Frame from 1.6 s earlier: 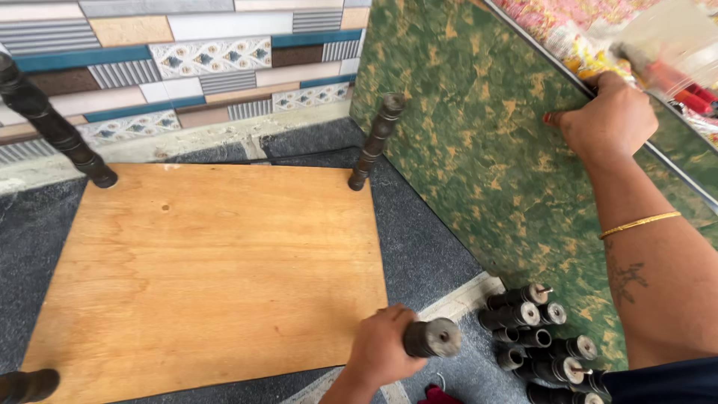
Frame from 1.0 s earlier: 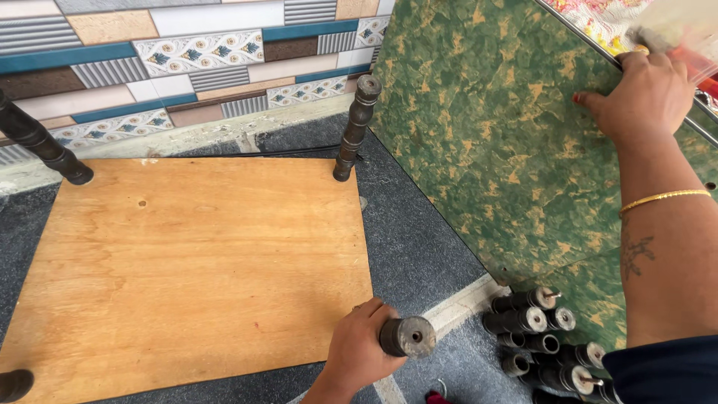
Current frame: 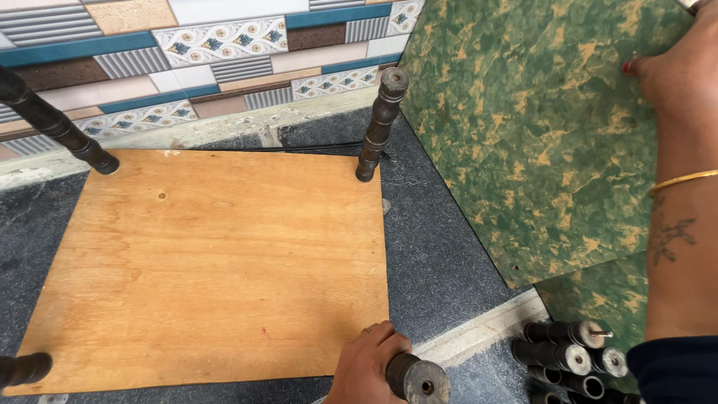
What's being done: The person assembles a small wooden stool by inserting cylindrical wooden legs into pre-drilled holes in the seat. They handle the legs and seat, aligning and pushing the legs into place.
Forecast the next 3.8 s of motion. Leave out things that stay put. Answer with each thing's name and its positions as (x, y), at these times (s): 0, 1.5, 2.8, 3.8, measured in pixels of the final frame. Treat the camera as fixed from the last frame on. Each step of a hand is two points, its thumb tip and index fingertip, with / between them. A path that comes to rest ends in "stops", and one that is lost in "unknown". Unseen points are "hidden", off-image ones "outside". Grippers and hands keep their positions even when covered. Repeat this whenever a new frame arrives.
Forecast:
green marbled panel: (538, 123) (560, 144) stops
black leg segment with grey metal end: (415, 378) (423, 358) (487, 320) (517, 352)
left hand: (430, 383)/(402, 359) outside/(392, 324) (574, 312)/(567, 275) (621, 350)/(616, 342)
right hand: (623, 65)/(677, 27) (378, 364)/(377, 348) (463, 347)/(478, 319) (465, 342)/(493, 315)

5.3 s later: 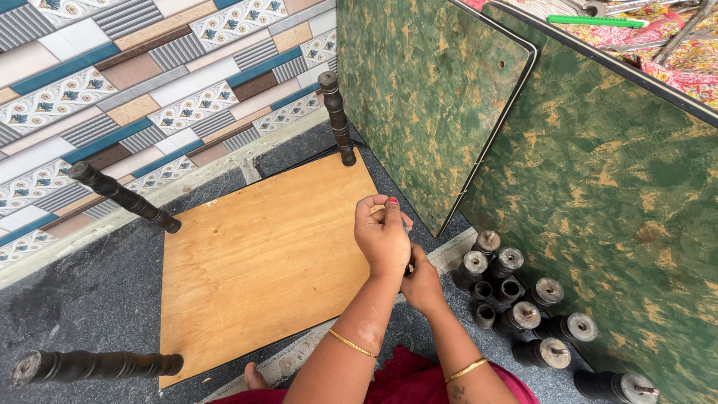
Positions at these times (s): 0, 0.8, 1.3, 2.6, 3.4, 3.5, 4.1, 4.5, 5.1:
left hand: (394, 200)/(388, 200) (378, 266)/(377, 245) (405, 278)/(403, 259) (414, 269)/(402, 253) (413, 267)/(401, 249) (413, 268)/(401, 251) (414, 266)/(400, 246) (413, 267)/(400, 251) (416, 268)/(400, 254)
right hand: (389, 272)/(404, 242) (386, 277)/(406, 242) (379, 266)/(395, 242) (388, 263)/(406, 233) (388, 260)/(407, 230) (380, 264)/(407, 235) (388, 258)/(409, 232) (382, 261)/(415, 234) (378, 263)/(421, 228)

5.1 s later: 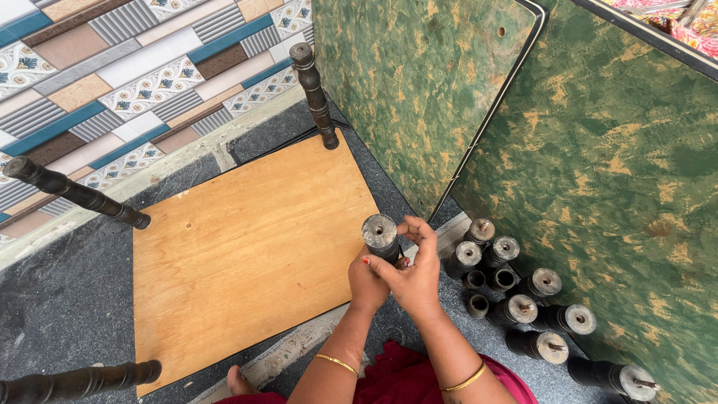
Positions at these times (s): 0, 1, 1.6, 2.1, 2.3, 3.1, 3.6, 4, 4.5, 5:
black leg segment with grey metal end: (381, 238) (379, 230) (378, 228) (378, 228) (378, 235) (377, 237) (374, 233) (375, 230) (373, 227) (369, 230)
left hand: (406, 258)/(388, 245) (401, 256)/(389, 238) (399, 257)/(389, 241) (401, 255)/(387, 236) (404, 258)/(386, 239) (401, 258)/(389, 248) (396, 259)/(386, 248) (394, 259)/(384, 249) stops
right hand: (365, 259)/(410, 219) (370, 252)/(396, 223) (371, 251)/(396, 223) (376, 249)/(391, 219) (365, 258)/(389, 223) (363, 257)/(392, 223) (364, 255)/(392, 224) (362, 257)/(393, 224) (369, 250)/(387, 216) (366, 253)/(384, 218)

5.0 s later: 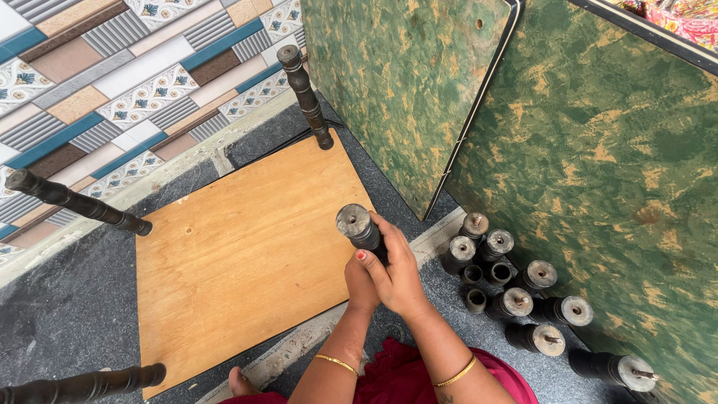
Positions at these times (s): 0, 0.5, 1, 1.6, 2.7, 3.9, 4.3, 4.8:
black leg segment with grey metal end: (360, 229) (352, 238) (422, 221) (398, 237) (451, 220) (456, 205) stops
short black leg cap segment: hidden hidden (375, 252) (380, 255) (380, 255) (380, 255) (383, 250) (393, 253)
left hand: (386, 254)/(380, 253) (387, 257)/(383, 250) (393, 261)/(376, 237) (410, 275)/(370, 234) (450, 214)/(462, 205) (351, 279)/(332, 248) (360, 288)/(340, 259) (383, 310)/(359, 257)
right hand: (357, 252)/(374, 216) (349, 259)/(368, 223) (402, 236)/(417, 207) (401, 246)/(410, 214) (522, 208)/(555, 197) (422, 213)/(429, 197) (348, 254)/(367, 229) (353, 255)/(373, 238)

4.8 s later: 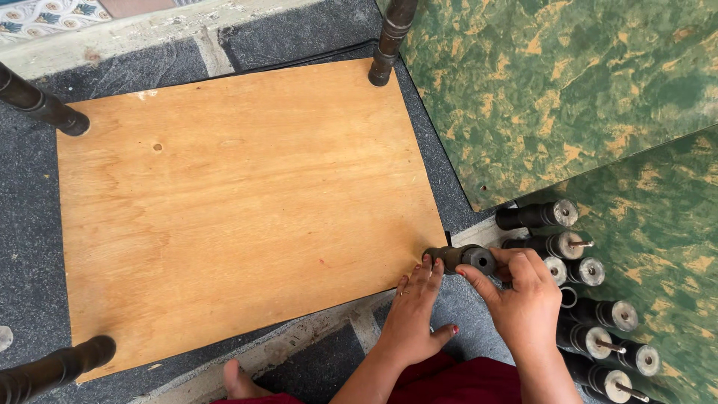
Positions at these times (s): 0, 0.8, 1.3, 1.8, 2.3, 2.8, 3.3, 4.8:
hollow black leg base segment: (442, 260) (448, 263) (460, 261) (457, 260) (457, 261) (456, 264) (455, 264) (461, 265)
left hand: (456, 329)/(436, 258) (468, 310)/(435, 256) (479, 257)/(468, 250) (479, 268)/(470, 255) (478, 267)/(470, 252) (477, 268)/(469, 254) (472, 267)/(467, 250) (473, 267)/(465, 245)
right hand: (461, 269)/(496, 255) (466, 269)/(497, 250) (468, 268)/(501, 257) (479, 279)/(495, 245) (488, 278)/(506, 244) (497, 288)/(517, 244) (491, 286)/(520, 247) (496, 290)/(525, 251)

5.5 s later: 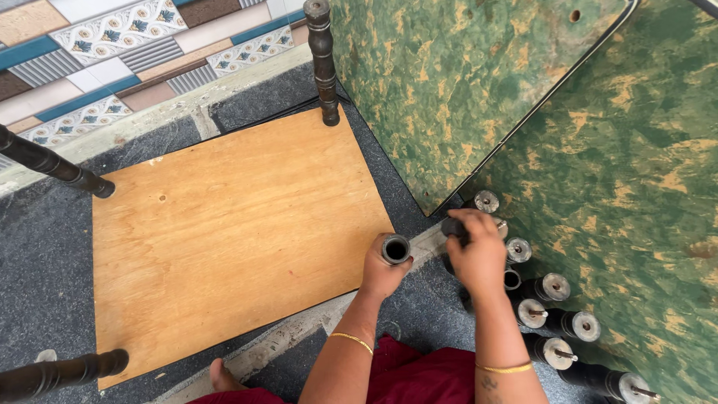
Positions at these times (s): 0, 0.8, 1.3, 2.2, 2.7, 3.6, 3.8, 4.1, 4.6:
short black leg cap segment: (453, 228) (446, 236) stops
hollow black leg base segment: (394, 250) (389, 252) (391, 250) (386, 255) (377, 248) (379, 257) stops
left hand: (412, 259)/(402, 243) (409, 260)/(402, 244) (410, 260)/(402, 245) (380, 297)/(387, 291) (376, 282)/(388, 280) (362, 272)/(389, 267) stops
right hand: (453, 238)/(452, 214) (445, 242)/(441, 224) (429, 231)/(434, 216) (404, 240)/(411, 226) (372, 262)/(387, 227) (372, 266)/(382, 238) (373, 269)/(382, 237) (373, 271)/(393, 235) (374, 271)/(385, 236)

